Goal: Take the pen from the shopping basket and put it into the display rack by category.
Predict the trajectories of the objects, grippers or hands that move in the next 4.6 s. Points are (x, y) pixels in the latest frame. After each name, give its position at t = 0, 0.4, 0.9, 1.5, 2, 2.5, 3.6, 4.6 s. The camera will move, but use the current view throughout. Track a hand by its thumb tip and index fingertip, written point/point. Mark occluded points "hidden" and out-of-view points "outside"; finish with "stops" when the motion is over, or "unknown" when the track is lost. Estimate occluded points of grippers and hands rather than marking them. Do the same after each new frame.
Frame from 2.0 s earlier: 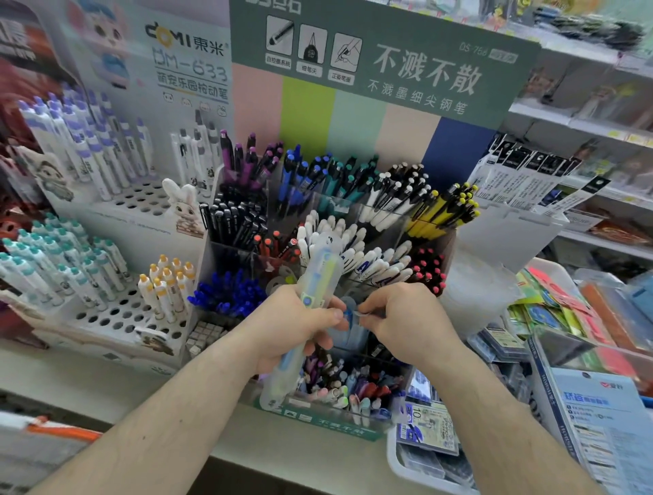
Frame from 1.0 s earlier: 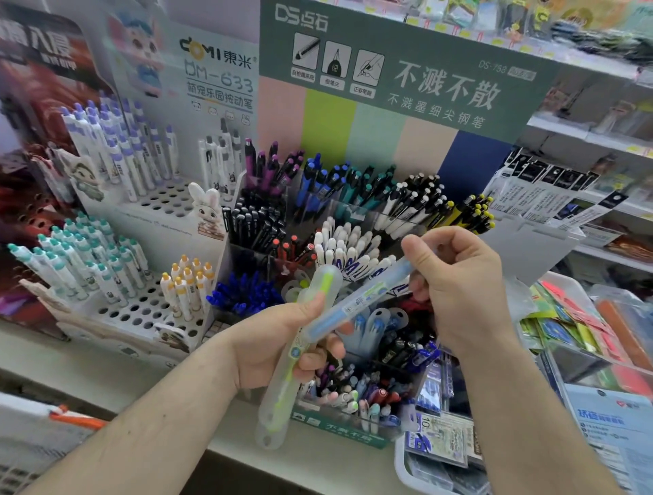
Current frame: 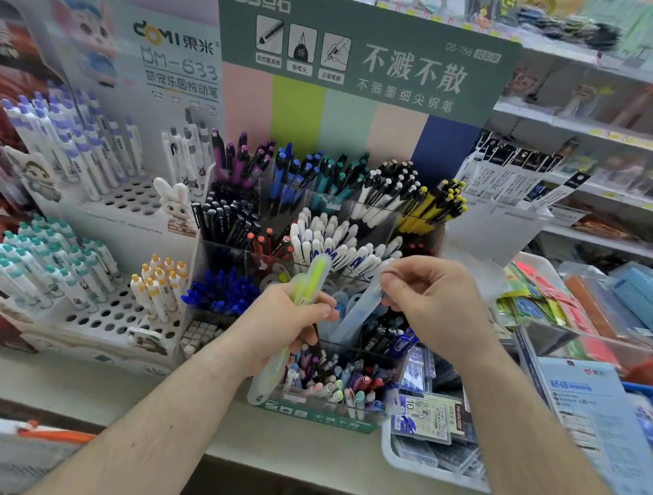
blue pen in translucent case: (362, 306) (369, 311) (377, 308) (390, 311) (392, 310) (395, 313) (364, 325) hidden
yellow-green pen in translucent case: (292, 325) (292, 325) (313, 333) (313, 331) (327, 325) (338, 328) (321, 328) (320, 306)
yellow-green pen in translucent case: (282, 337) (282, 339) (300, 345) (302, 343) (316, 336) (328, 338) (312, 340) (274, 317)
left hand: (327, 306)/(332, 305) (326, 305)/(332, 305) (337, 333)/(356, 324) (334, 324)/(354, 321) (347, 325)/(364, 322) (361, 332)/(377, 323) (340, 326)/(353, 316) (327, 272)/(331, 280)
right hand: (383, 278)/(379, 279) (389, 276)/(388, 280) (397, 274)/(396, 277) (426, 288)/(421, 288) (418, 288)/(411, 287) (417, 293)/(405, 297) (380, 311)/(362, 317) (323, 234)/(310, 237)

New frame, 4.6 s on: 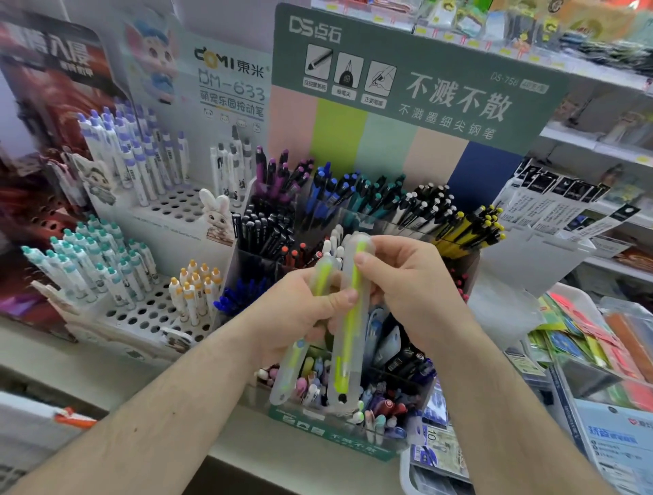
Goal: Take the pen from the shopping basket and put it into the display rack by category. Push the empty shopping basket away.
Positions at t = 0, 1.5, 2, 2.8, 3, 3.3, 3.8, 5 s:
yellow-green pen in translucent case: (350, 325) (323, 326) (306, 328) hidden hidden hidden hidden hidden
yellow-green pen in translucent case: (303, 331) (250, 319) (258, 313) (338, 281) (342, 294) (327, 305) (326, 324) hidden
left hand: (359, 291)/(361, 298) (261, 263)/(256, 265) (237, 253)/(227, 266) (300, 298)/(304, 301) (292, 300)/(296, 291) (306, 303)/(309, 291) (328, 313)/(318, 320) (219, 372)/(216, 352)
right hand: (357, 253)/(345, 255) (327, 297)/(321, 304) (264, 364)/(271, 298) (377, 236)/(369, 257) (362, 252)/(358, 269) (333, 255)/(344, 275) (323, 294)/(322, 304) (218, 359)/(210, 356)

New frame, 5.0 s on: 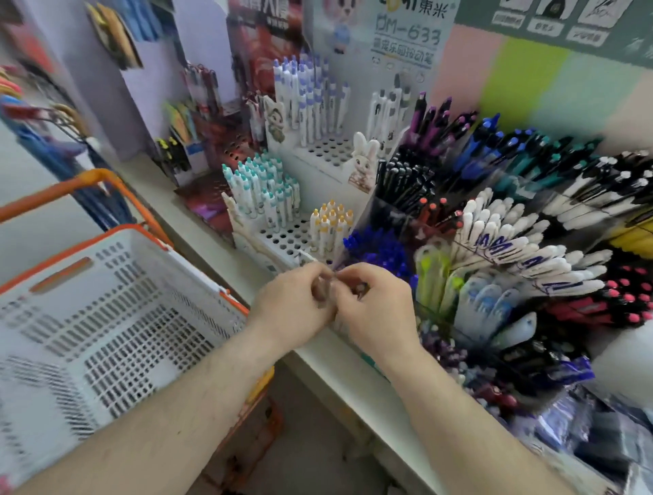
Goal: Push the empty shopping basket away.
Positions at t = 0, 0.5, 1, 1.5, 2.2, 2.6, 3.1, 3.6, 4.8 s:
white shopping basket with orange rim: (112, 342) (0, 380) outside outside outside outside hidden hidden hidden
orange shopping cart: (92, 204) outside outside outside outside outside outside hidden hidden
left hand: (336, 296)/(336, 279) (189, 396)/(204, 373) outside outside outside/(169, 451) (120, 404)/(170, 409) outside outside unknown
right hand: (338, 284)/(332, 279) (198, 388)/(201, 381) (186, 452)/(195, 438) outside (133, 484)/(144, 461) (91, 418)/(86, 416) outside outside unknown

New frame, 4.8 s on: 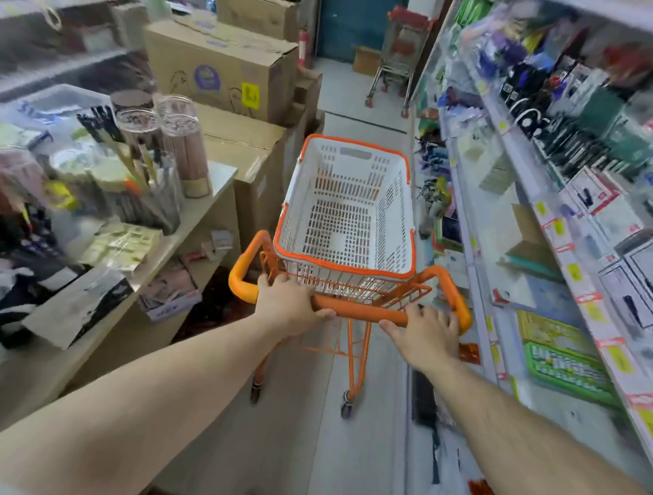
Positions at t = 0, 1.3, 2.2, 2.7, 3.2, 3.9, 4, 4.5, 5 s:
white shopping basket with orange rim: (347, 209) (386, 78) (394, 46) (380, 32) (358, 21) (331, 13) (329, 13) (322, 13) (320, 13)
orange shopping cart: (342, 301) (381, 122) (395, 80) (383, 62) (366, 50) (348, 41) (346, 41) (340, 40) (339, 41)
left hand: (336, 309)/(315, 290) (377, 119)/(367, 125) (393, 78)/(380, 84) (385, 54)/(369, 68) (366, 46)/(355, 54) (351, 37)/(344, 48) (349, 37)/(344, 48) (343, 36)/(339, 49) (343, 36)/(331, 47)
right hand: (381, 316)/(406, 312) (398, 120)/(406, 127) (403, 77)/(412, 81) (393, 60)/(397, 63) (375, 48)/(377, 49) (352, 37)/(349, 36) (349, 36)/(346, 36) (342, 36)/(338, 34) (342, 35)/(340, 37)

